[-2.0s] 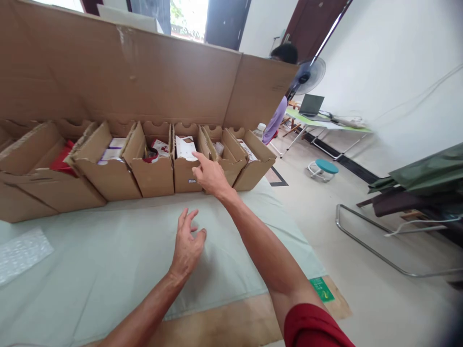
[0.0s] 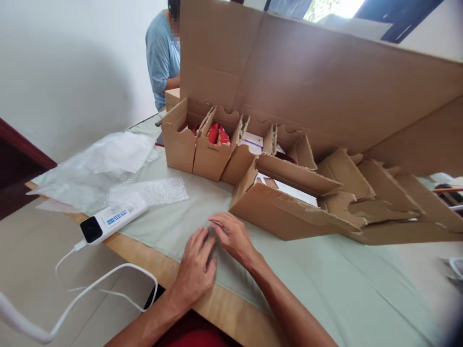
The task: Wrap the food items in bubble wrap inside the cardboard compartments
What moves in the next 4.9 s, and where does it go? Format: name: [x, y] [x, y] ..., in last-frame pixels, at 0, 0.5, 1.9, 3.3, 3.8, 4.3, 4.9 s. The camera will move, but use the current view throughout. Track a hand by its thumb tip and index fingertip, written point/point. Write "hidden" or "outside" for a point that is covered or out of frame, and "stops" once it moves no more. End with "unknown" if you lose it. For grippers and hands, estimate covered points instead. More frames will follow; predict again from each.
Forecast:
bubble wrap sheet: [150, 193] [150, 193] [229, 277] [240, 268] [254, 274] stops
left hand: [209, 256]/[218, 238] [205, 254]/[215, 248] [245, 268]/[236, 266] [239, 260]/[242, 242] [238, 252]/[234, 228] [244, 236]/[239, 208] [226, 276]/[227, 249]
right hand: [213, 224]/[204, 222] [177, 201]/[172, 201] [252, 279]/[247, 270] [249, 264]/[245, 244] [300, 279]/[298, 260] [298, 252]/[299, 234] [289, 318]/[277, 291]

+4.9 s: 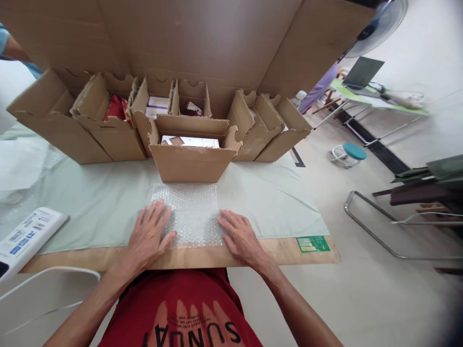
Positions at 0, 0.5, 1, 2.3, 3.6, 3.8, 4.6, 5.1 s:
bubble wrap sheet: [188, 216] [187, 214] [188, 207] [187, 219] [172, 214] [172, 213] [175, 220] [208, 211]
left hand: [171, 229]/[170, 209] [159, 230]/[165, 222] [160, 211]/[160, 215] [173, 195]/[176, 186] [166, 233]/[170, 229] [164, 221]/[167, 217] [172, 219]/[168, 209] [190, 202]/[187, 174]
right hand: [223, 231]/[214, 219] [223, 221]/[216, 220] [216, 212]/[213, 207] [205, 241]/[199, 223] [185, 223]/[180, 222] [185, 227]/[178, 222] [182, 224]/[183, 211] [212, 204]/[211, 203]

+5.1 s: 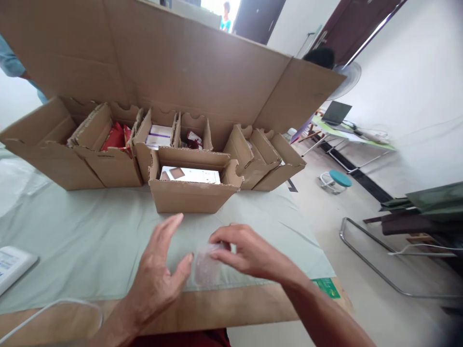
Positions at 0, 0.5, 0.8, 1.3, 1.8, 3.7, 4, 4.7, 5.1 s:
cardboard compartment with white carton: [193, 183] [193, 183] [193, 183] [193, 183] [193, 183] [190, 188] [203, 187] [242, 231] [244, 199]
bubble wrap sheet: [208, 263] [233, 172] [228, 176] hidden hidden [238, 190] stops
left hand: [186, 246]/[185, 216] [180, 203]/[181, 179] stops
right hand: [211, 250]/[210, 248] [245, 167]/[243, 160] [238, 168]/[233, 167] [226, 181]/[222, 181] [225, 183]/[222, 184] [234, 213]/[234, 196] [242, 223]/[239, 208] unknown

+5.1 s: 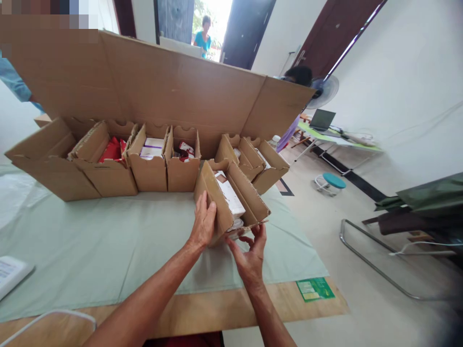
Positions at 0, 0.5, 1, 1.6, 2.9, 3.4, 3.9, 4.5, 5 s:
cardboard compartment with white carton: [229, 200] [219, 174] [217, 150] stops
cardboard compartment with dark red packets: [183, 161] [183, 161] [183, 161] [185, 183] [179, 188] [177, 184] stops
bubble wrap sheet: hidden hidden hidden hidden hidden outside outside outside [157, 254]
left hand: [212, 201]/[205, 190] [209, 197]/[205, 189] [199, 223]/[201, 218] [155, 223]/[153, 215] [160, 223]/[139, 207] [159, 228]/[147, 206] [137, 267]/[142, 244] [131, 263]/[136, 241] [125, 290]/[134, 284]
right hand: [229, 238]/[259, 221] [217, 195]/[239, 184] [214, 179]/[230, 169] [206, 205]/[198, 209] [206, 211]/[206, 204] [170, 221]/[168, 213] [12, 214]/outside [41, 217]/[51, 216] [208, 251]/[207, 240]

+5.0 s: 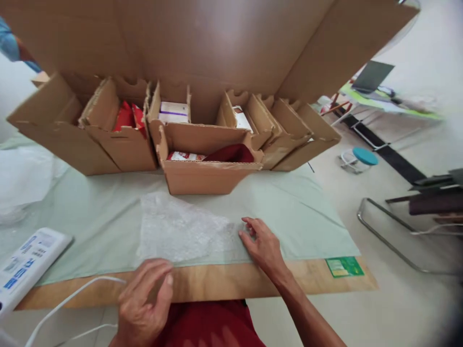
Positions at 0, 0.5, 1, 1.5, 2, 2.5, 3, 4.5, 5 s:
left hand: [166, 269]/[175, 265] [163, 249]/[174, 242] [183, 238]/[185, 221] [188, 272]/[193, 242] [158, 248]/[163, 243] [155, 236]/[151, 227] [158, 229]/[148, 217] [181, 262]/[179, 241] [176, 249]/[174, 236]
right hand: [240, 232]/[237, 220] [232, 219]/[234, 233] [208, 247]/[200, 230] [229, 256]/[221, 251] [249, 278]/[230, 233] [235, 232]/[232, 237] [235, 227]/[237, 215] [211, 254]/[205, 226] [207, 269]/[199, 240]

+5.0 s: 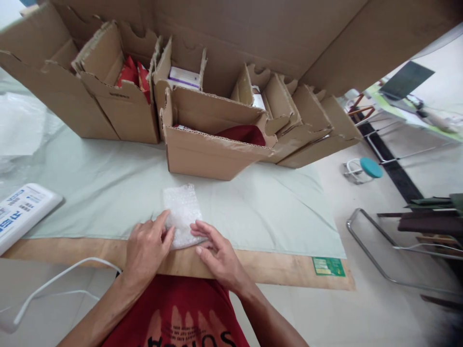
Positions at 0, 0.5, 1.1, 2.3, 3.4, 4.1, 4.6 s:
cardboard compartment with dark red packets: [215, 138] [215, 138] [215, 138] [215, 138] [220, 138] [219, 127] [212, 142]
bubble wrap sheet: [182, 217] [182, 216] [175, 209] [240, 207] [201, 152] [218, 138] hidden
left hand: [169, 224]/[169, 212] [176, 245]/[180, 234] [170, 220]/[169, 213] [193, 193]/[206, 157] [181, 160]/[195, 151] [183, 161]/[161, 115] [191, 155]/[175, 128]
right hand: [198, 247]/[194, 219] [197, 239]/[189, 238] [189, 228]/[181, 223] [255, 199]/[250, 202] [216, 147]/[209, 153] [238, 132]/[218, 134] [243, 159]/[239, 149]

